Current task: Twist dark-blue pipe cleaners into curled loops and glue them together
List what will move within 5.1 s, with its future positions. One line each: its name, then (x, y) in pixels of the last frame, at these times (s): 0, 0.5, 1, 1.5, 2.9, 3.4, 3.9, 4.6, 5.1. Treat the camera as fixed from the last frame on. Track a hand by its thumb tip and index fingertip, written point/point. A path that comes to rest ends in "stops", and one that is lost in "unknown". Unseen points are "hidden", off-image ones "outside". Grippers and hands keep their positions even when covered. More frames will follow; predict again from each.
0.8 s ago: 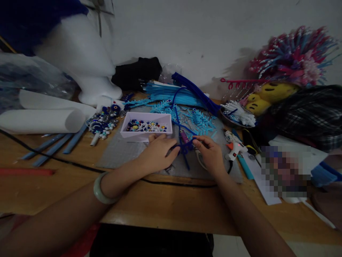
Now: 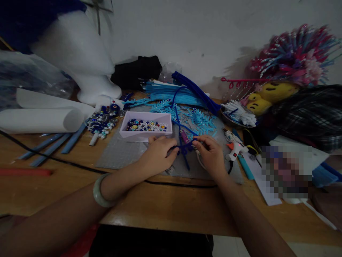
looped dark-blue pipe cleaner: (185, 148) (185, 148) (186, 148) (187, 145) (189, 141) (189, 152) (187, 151) (187, 148) (192, 142)
left hand: (177, 150)/(175, 153) (176, 150)/(174, 154) (177, 150)/(174, 154) (178, 148)/(176, 151) (181, 150)/(178, 154) (178, 151)/(177, 155) (176, 149)/(176, 152) (176, 143)/(177, 144) (182, 142)/(180, 145)
right hand: (194, 141)/(193, 140) (194, 142)/(192, 142) (193, 142)/(192, 140) (206, 134)/(198, 136) (188, 143)/(188, 146) (200, 139)/(198, 142) (198, 144)/(195, 145) (198, 142)/(196, 145) (207, 140)/(202, 141)

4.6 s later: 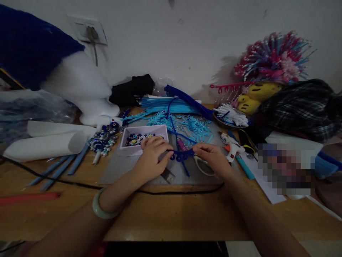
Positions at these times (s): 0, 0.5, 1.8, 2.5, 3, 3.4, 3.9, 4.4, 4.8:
looped dark-blue pipe cleaner: (182, 156) (185, 149) (184, 152) (183, 156) (184, 155) (182, 155) (172, 164) (168, 170) (168, 170)
left hand: (172, 152)/(173, 153) (177, 151)/(176, 153) (175, 152)/(173, 147) (174, 149)/(173, 150) (174, 150)/(173, 152) (173, 150)/(172, 151) (145, 129)/(148, 132) (149, 134)/(152, 132) (158, 146)/(164, 144)
right hand: (193, 148)/(192, 152) (200, 146)/(195, 147) (199, 147)/(194, 149) (197, 150)/(193, 153) (195, 149)/(193, 153) (194, 148)/(191, 152) (187, 153)/(186, 158) (178, 125)/(175, 127) (166, 106)/(166, 111)

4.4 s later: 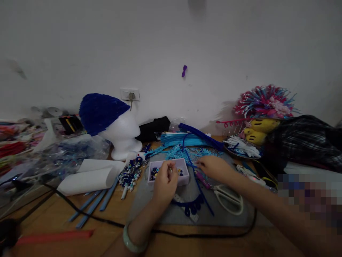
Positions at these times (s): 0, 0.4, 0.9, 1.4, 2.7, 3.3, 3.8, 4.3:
curved dark-blue pipe cleaner: (185, 138) (184, 138) (181, 146) (195, 184) (184, 150) (184, 149) (198, 163) (197, 164)
cream-handled scissors: (224, 196) (224, 196) (224, 196) (224, 196) (221, 188) (216, 196) (213, 205) (212, 208)
left hand: (174, 168)/(176, 166) (183, 180)/(187, 177) (177, 166)/(177, 162) (190, 188)/(197, 184) (181, 170)/(185, 166) (188, 179)/(190, 169) (190, 194)/(197, 178) (188, 196)/(196, 176)
right hand: (195, 159)/(193, 160) (182, 141)/(182, 145) (180, 144)/(177, 147) (198, 188)/(192, 189) (221, 186)/(220, 196) (223, 203)/(210, 203) (214, 224)/(211, 214) (205, 222)/(208, 215)

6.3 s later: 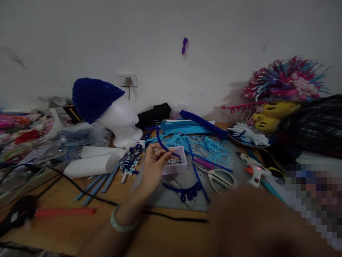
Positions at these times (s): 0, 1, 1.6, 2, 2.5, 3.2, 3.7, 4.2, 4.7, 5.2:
curved dark-blue pipe cleaner: (162, 145) (174, 152) (181, 161) (186, 157) (181, 159) (182, 166) (182, 165) (181, 165) (188, 167) (184, 167)
left hand: (172, 153)/(163, 149) (175, 154)/(176, 166) (182, 159)/(182, 166) (182, 160)/(179, 165) (182, 159)/(179, 165) (186, 167)/(185, 168) (183, 168)/(187, 170) (182, 166)/(178, 168) (184, 176)/(189, 177) (184, 168)/(179, 171)
right hand: (192, 164)/(188, 156) (186, 161)/(183, 164) (185, 164)/(180, 166) (186, 161)/(180, 156) (185, 162)/(182, 162) (187, 166)/(187, 173) (185, 168)/(187, 174) (188, 168)/(182, 167) (189, 170)/(189, 177) (191, 168)/(182, 166)

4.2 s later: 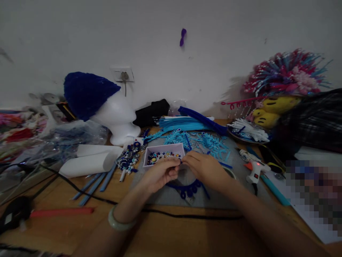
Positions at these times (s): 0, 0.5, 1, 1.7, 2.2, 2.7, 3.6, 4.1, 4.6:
curved dark-blue pipe cleaner: (181, 162) (187, 164) (184, 164) (185, 166) (191, 164) (182, 151) (178, 142) (190, 157) (196, 159)
cream-handled scissors: (227, 173) (227, 173) (227, 173) (227, 173) (227, 173) (218, 177) (186, 188) (193, 177) (196, 181)
left hand: (181, 164)/(178, 166) (184, 174)/(189, 174) (184, 165)/(179, 168) (186, 166)/(183, 171) (178, 163)/(179, 163) (169, 153)/(166, 156) (161, 147)/(159, 151) (178, 155)/(177, 159) (182, 159)/(180, 163)
right hand: (188, 165)/(181, 164) (189, 168)/(189, 174) (191, 166)/(182, 163) (187, 167)/(190, 174) (195, 156)/(196, 170) (220, 176)/(228, 185) (191, 192)/(181, 192) (190, 182)/(188, 183) (188, 190)/(192, 185)

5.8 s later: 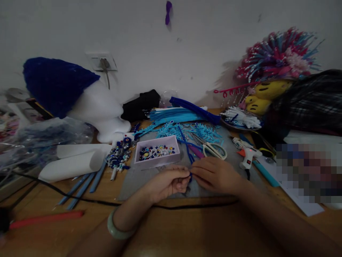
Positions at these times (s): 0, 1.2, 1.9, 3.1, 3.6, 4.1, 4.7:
looped dark-blue pipe cleaner: (175, 182) (175, 182) (175, 182) (186, 180) (186, 174) (186, 186) (192, 191)
curved dark-blue pipe cleaner: (191, 173) (215, 167) hidden hidden (226, 168) hidden hidden
left hand: (191, 174)/(185, 178) (187, 177)/(188, 180) (174, 153)/(172, 160) (183, 180)/(182, 181) (187, 176)/(186, 175) (193, 171)/(188, 174) (198, 178)/(192, 179)
right hand: (196, 180)/(187, 177) (192, 174)/(199, 179) (196, 169)/(192, 168) (194, 160)/(195, 159) (191, 162)/(193, 164) (192, 163)/(195, 164) (192, 165)/(194, 168)

